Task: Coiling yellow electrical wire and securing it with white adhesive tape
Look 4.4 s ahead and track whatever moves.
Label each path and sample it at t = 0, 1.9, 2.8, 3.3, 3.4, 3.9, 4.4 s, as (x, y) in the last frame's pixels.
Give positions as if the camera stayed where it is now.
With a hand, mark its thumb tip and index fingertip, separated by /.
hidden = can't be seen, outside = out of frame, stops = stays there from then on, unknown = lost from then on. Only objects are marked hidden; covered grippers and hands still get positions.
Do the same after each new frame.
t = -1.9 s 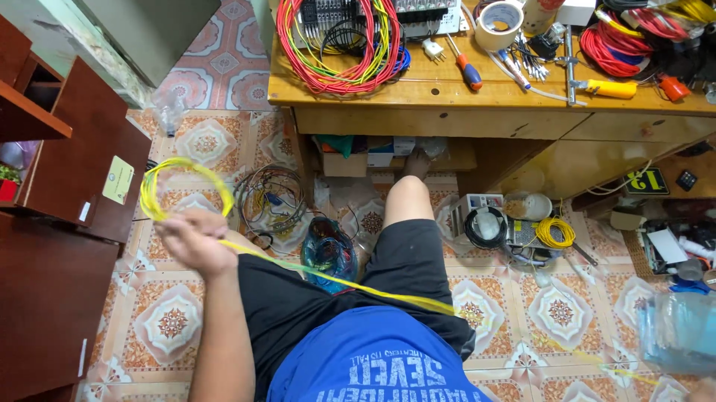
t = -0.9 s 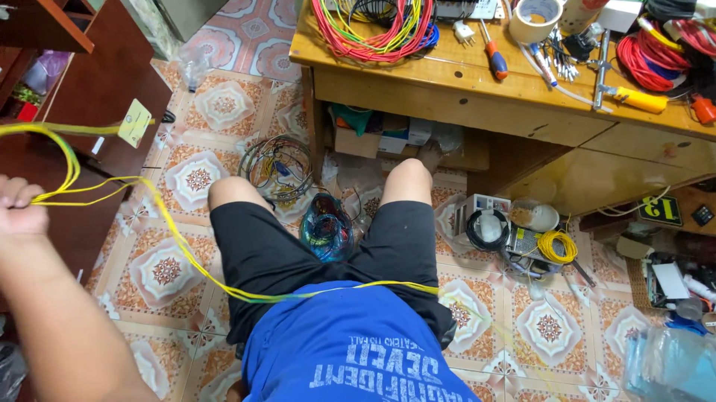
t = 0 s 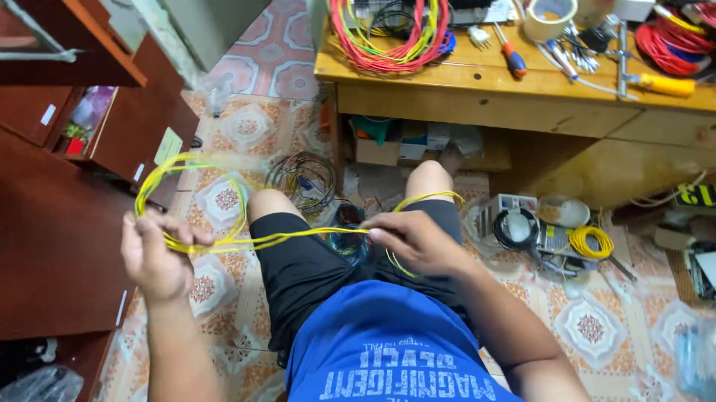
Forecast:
long yellow electrical wire: (235, 237) (413, 252) (460, 297) (447, 250) (426, 248) (517, 197) (387, 246)
left hand: (139, 217)/(159, 223) (448, 307)/(495, 284) (387, 305)/(404, 298) (404, 287)/(404, 297) (412, 290)/(410, 304) (410, 288)/(410, 296) (373, 281)/(371, 264)
right hand: (373, 236)/(363, 232) (426, 217)/(417, 217) unknown

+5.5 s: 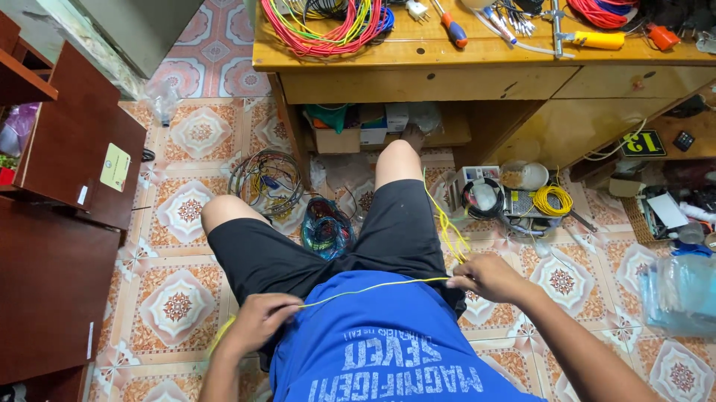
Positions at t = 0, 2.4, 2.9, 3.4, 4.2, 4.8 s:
long yellow electrical wire: (375, 286) (429, 183) (381, 155) (396, 215) (374, 156) (343, 104)
left hand: (295, 310)/(303, 305) (181, 171)/(178, 165) (218, 177)/(222, 173) (392, 210)/(390, 213) (344, 151)/(343, 148) (262, 75)/(260, 77)

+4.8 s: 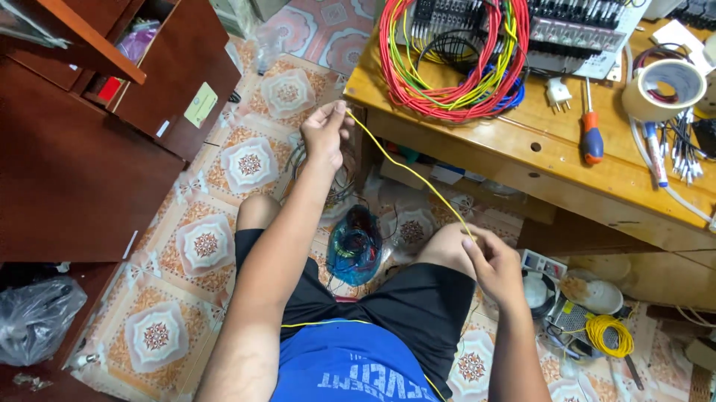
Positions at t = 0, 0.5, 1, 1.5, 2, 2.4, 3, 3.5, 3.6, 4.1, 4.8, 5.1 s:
long yellow electrical wire: (412, 171) (431, 189) (501, 217) (583, 222) (598, 195) (612, 192) (599, 204) (528, 256) (521, 232) (459, 247) (463, 227) (485, 207)
left hand: (342, 104)/(340, 104) (341, 95)/(338, 92) (342, 90)/(337, 90) (339, 86)/(335, 88) (338, 80)/(337, 81) (342, 80)/(343, 79) (345, 97)/(344, 89) (304, 150)/(280, 142) (336, 158)/(306, 140) (456, 251)/(458, 250) (385, 167)/(386, 167) (343, 101)/(344, 98)
right hand: (465, 244)/(465, 230) (499, 299)/(498, 282) (672, 369)/(677, 361) outside outside outside outside outside outside (462, 249)/(463, 245) (549, 301)/(547, 293) (631, 340)/(632, 331)

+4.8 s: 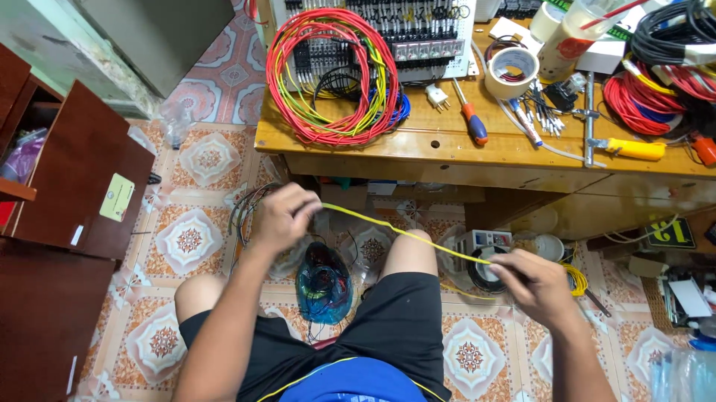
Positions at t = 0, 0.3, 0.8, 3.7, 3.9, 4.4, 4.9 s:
long yellow electrical wire: (403, 232) (416, 209) (429, 214) (465, 227) (441, 274) (400, 274) (374, 272)
left hand: (317, 203)/(318, 202) (259, 155)/(259, 152) (249, 143)/(251, 141) (213, 183)/(213, 176) (261, 200)/(255, 187) (401, 278)/(401, 276) (338, 249)/(338, 254)
right hand: (494, 270)/(491, 264) (569, 277)/(567, 269) (611, 302)/(609, 297) outside (664, 291)/(665, 290) (406, 272)/(405, 273) (418, 290)/(418, 288)

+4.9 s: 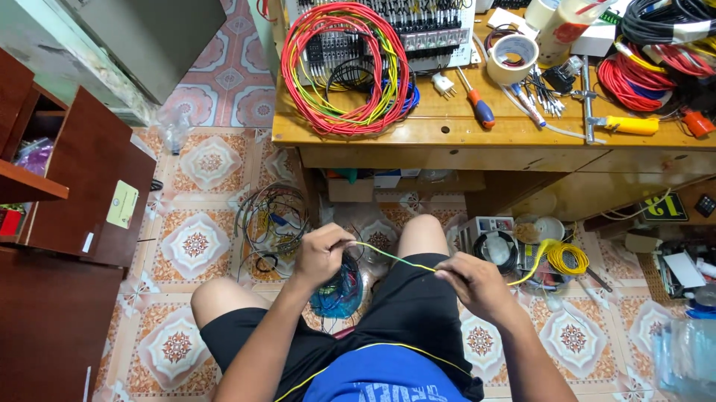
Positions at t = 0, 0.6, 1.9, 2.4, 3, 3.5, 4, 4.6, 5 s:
long yellow electrical wire: (394, 258) (401, 232) (389, 174) (388, 167) (398, 159) (401, 164) (400, 144) (400, 141) (406, 230)
left hand: (355, 239)/(356, 244) (305, 194)/(308, 190) (259, 145)/(262, 141) (258, 144)/(262, 139) (260, 142)/(266, 136) (261, 141)/(266, 135) (259, 143)/(264, 135) (261, 137)/(262, 135) (279, 218)/(279, 215)
right hand: (439, 271)/(438, 269) (499, 275)/(495, 271) (515, 201)/(507, 204) (513, 190)/(516, 191) (532, 178)/(532, 175) (535, 188)/(531, 191) (531, 149)/(532, 145) (529, 145)/(535, 143) (539, 239)/(539, 234)

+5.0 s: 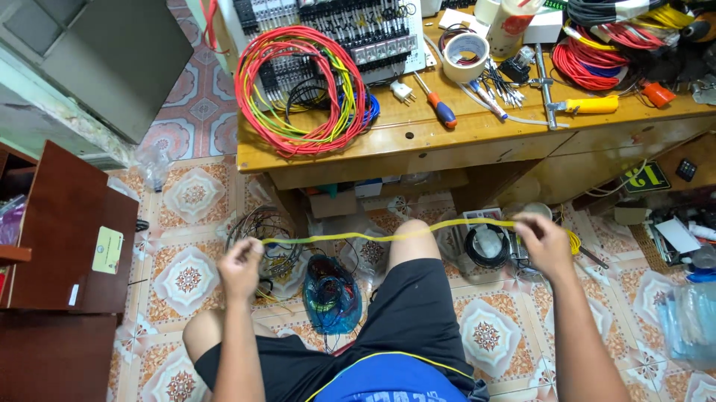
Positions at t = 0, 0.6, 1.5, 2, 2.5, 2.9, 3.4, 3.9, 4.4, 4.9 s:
long yellow electrical wire: (386, 238) (375, 291) (356, 334) (381, 320) (365, 277) (359, 263) (362, 265) (393, 201) (412, 116) (427, 133)
roll of white adhesive tape: (465, 56) (465, 56) (465, 56) (465, 56) (465, 56) (465, 56) (465, 56) (464, 37) (434, 86) (413, 92)
left hand: (262, 243)/(261, 240) (344, 296)/(368, 294) (308, 388)/(323, 382) (334, 373)/(338, 349) (328, 342)/(336, 314) (318, 310)/(324, 291) (333, 299)/(336, 303) (382, 211)/(380, 203) (435, 112)/(430, 101) (420, 113)/(415, 112)
right hand: (515, 228)/(514, 223) (391, 312)/(391, 303) (399, 306)/(400, 302) (420, 296)/(427, 293) (399, 247)/(402, 241) (393, 234)/(394, 226) (436, 141)/(433, 124) (476, 61)/(473, 54) (439, 116)/(444, 110) (479, 93)/(487, 83)

